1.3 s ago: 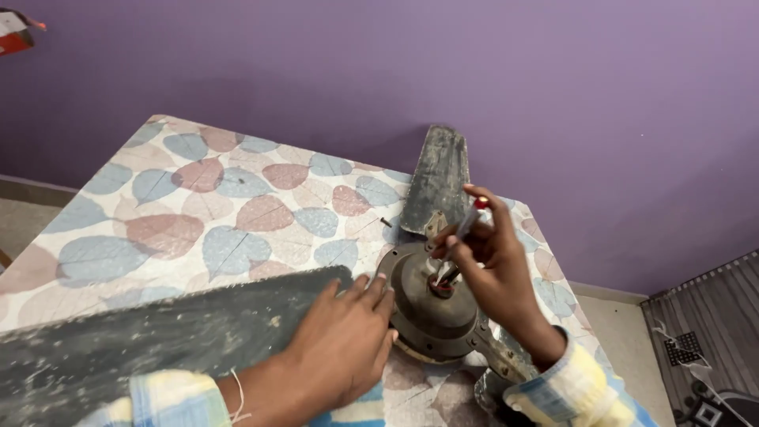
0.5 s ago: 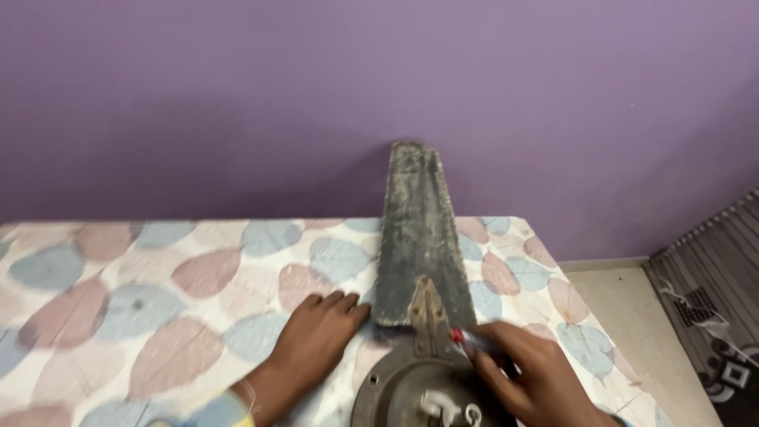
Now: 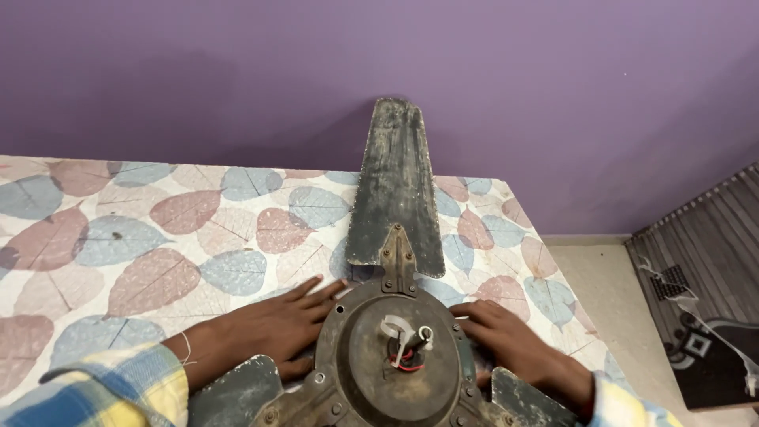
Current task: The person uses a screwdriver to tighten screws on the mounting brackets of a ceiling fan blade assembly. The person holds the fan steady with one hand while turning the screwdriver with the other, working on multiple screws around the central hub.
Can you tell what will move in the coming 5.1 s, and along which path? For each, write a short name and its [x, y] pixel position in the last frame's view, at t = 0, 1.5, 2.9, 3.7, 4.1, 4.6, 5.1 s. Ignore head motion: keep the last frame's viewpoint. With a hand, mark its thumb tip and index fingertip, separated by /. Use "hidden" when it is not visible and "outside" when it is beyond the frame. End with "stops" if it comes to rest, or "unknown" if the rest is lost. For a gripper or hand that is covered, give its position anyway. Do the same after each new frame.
left hand: [316, 358]/[360, 313] [437, 337]/[484, 289] [423, 310]/[446, 275] [434, 314]/[452, 292] [439, 303]/[449, 280] [438, 319]/[451, 302] [454, 317]/[457, 291]
right hand: [471, 386]/[448, 323] [561, 362]/[528, 288] [527, 346]/[493, 276] [534, 350]/[504, 284] [525, 331]/[501, 273] [541, 335]/[499, 274] [527, 325]/[505, 279]

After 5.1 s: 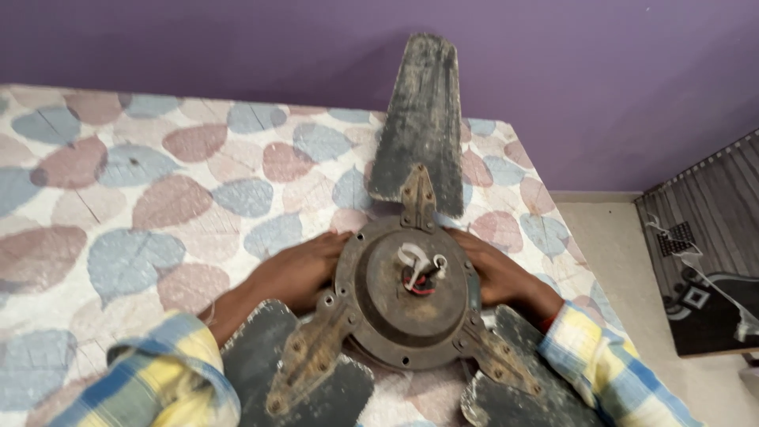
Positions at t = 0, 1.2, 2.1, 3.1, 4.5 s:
dusty three-blade ceiling fan: [406, 291] [406, 291] [406, 291] [447, 305] [437, 291]
clear screwdriver with red cap: hidden hidden [553, 265] [446, 358] [457, 324]
left hand: [350, 288]/[364, 257] [361, 279]/[372, 266] [408, 281]/[423, 274] [397, 426]/[412, 393] outside/[384, 399]
right hand: [447, 301]/[430, 246] [466, 288]/[459, 251] [515, 262]/[516, 247] [418, 311]/[420, 303] [446, 286]/[436, 262]

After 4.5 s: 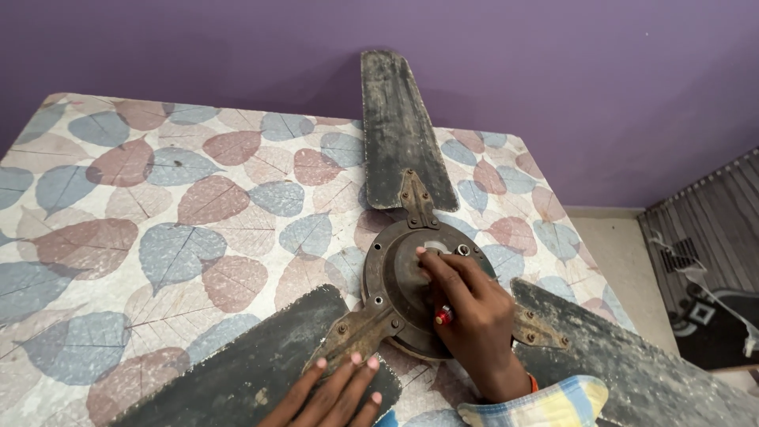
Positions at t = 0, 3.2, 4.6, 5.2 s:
dusty three-blade ceiling fan: [428, 288] [455, 298] [446, 289] [442, 285]
clear screwdriver with red cap: [445, 312] [429, 336] [411, 321] [445, 329]
left hand: [365, 419]/[376, 389] [369, 425]/[369, 395] [364, 360]/[356, 355] [357, 369]/[351, 350]
right hand: [435, 277]/[425, 253] [398, 313]/[391, 299] [396, 315]/[390, 304] [406, 305]/[410, 286]

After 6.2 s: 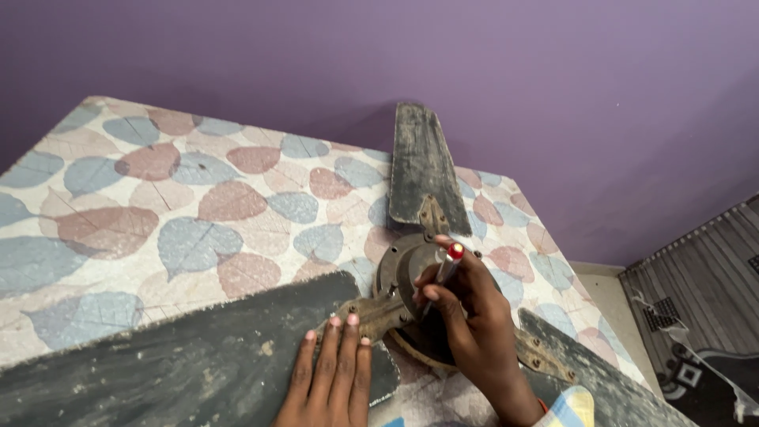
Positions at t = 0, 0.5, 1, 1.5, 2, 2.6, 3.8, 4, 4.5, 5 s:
clear screwdriver with red cap: [444, 274] [441, 225] [449, 249] [439, 247] [430, 248] stops
right hand: [431, 290]/[446, 239] [428, 235]/[483, 191] [435, 258]/[483, 218] [429, 255]/[476, 208] [430, 258]/[457, 213] [430, 255]/[461, 210] [432, 255]/[464, 218] [425, 257]/[459, 222] [418, 256]/[467, 228] [437, 252]/[460, 211]

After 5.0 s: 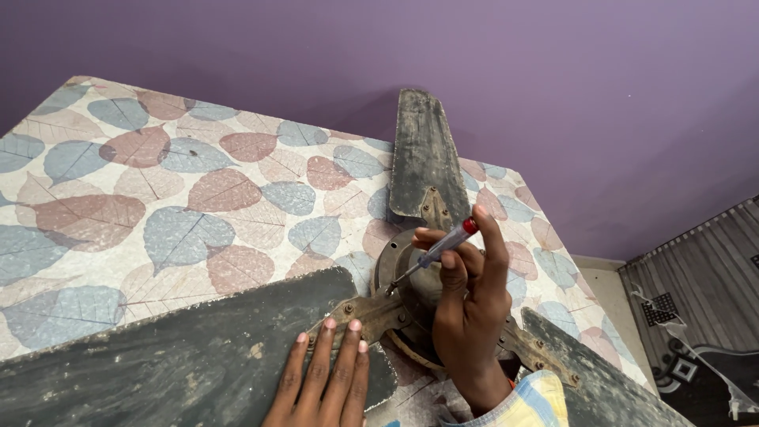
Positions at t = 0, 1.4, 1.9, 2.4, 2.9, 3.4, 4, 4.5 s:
clear screwdriver with red cap: [440, 248] [431, 246] [429, 243] [417, 230] [420, 225] [434, 246] [434, 244] [441, 247]
small dark screw: [391, 288] [392, 290] [391, 290] [392, 277] [387, 268] stops
left hand: [362, 388]/[356, 349] [358, 377]/[355, 344] [356, 375]/[347, 333] [332, 362]/[337, 315] [358, 344]/[348, 283] [346, 348]/[357, 295] [345, 342]/[358, 288] [345, 342]/[358, 289]
right hand: [448, 256]/[474, 214] [423, 255]/[459, 204] [426, 255]/[462, 201] [419, 252]/[441, 187] [415, 247]/[448, 186] [431, 266]/[468, 214] [424, 256]/[468, 218] [442, 253]/[475, 225]

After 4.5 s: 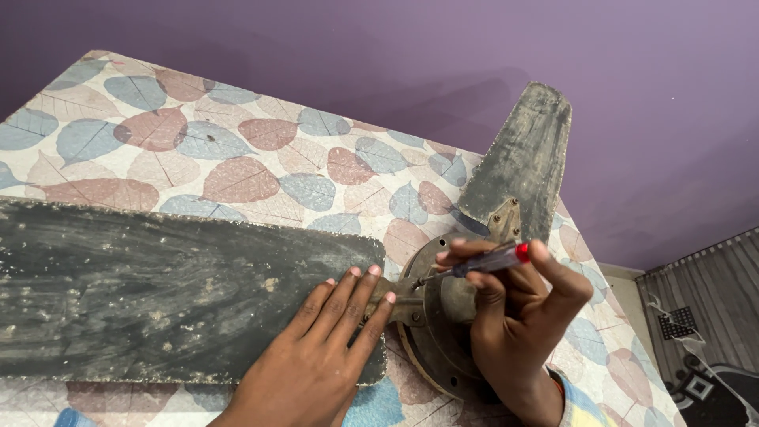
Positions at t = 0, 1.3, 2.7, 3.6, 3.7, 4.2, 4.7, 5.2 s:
clear screwdriver with red cap: [480, 263] [479, 263] [477, 269] [474, 274] [475, 283] [465, 255] [462, 239] [462, 238]
left hand: [364, 353]/[381, 297] [373, 355]/[383, 296] [378, 369]/[382, 295] [335, 368]/[384, 296] [335, 369]/[383, 296] [337, 367]/[374, 297] [343, 365]/[370, 300] [351, 371]/[370, 308]
right hand: [479, 269]/[524, 243] [493, 275]/[525, 250] [483, 277]/[526, 258] [496, 284]/[522, 256] [488, 286]/[532, 272] [478, 263]/[509, 225] [460, 234]/[497, 217] [481, 223]/[498, 215]

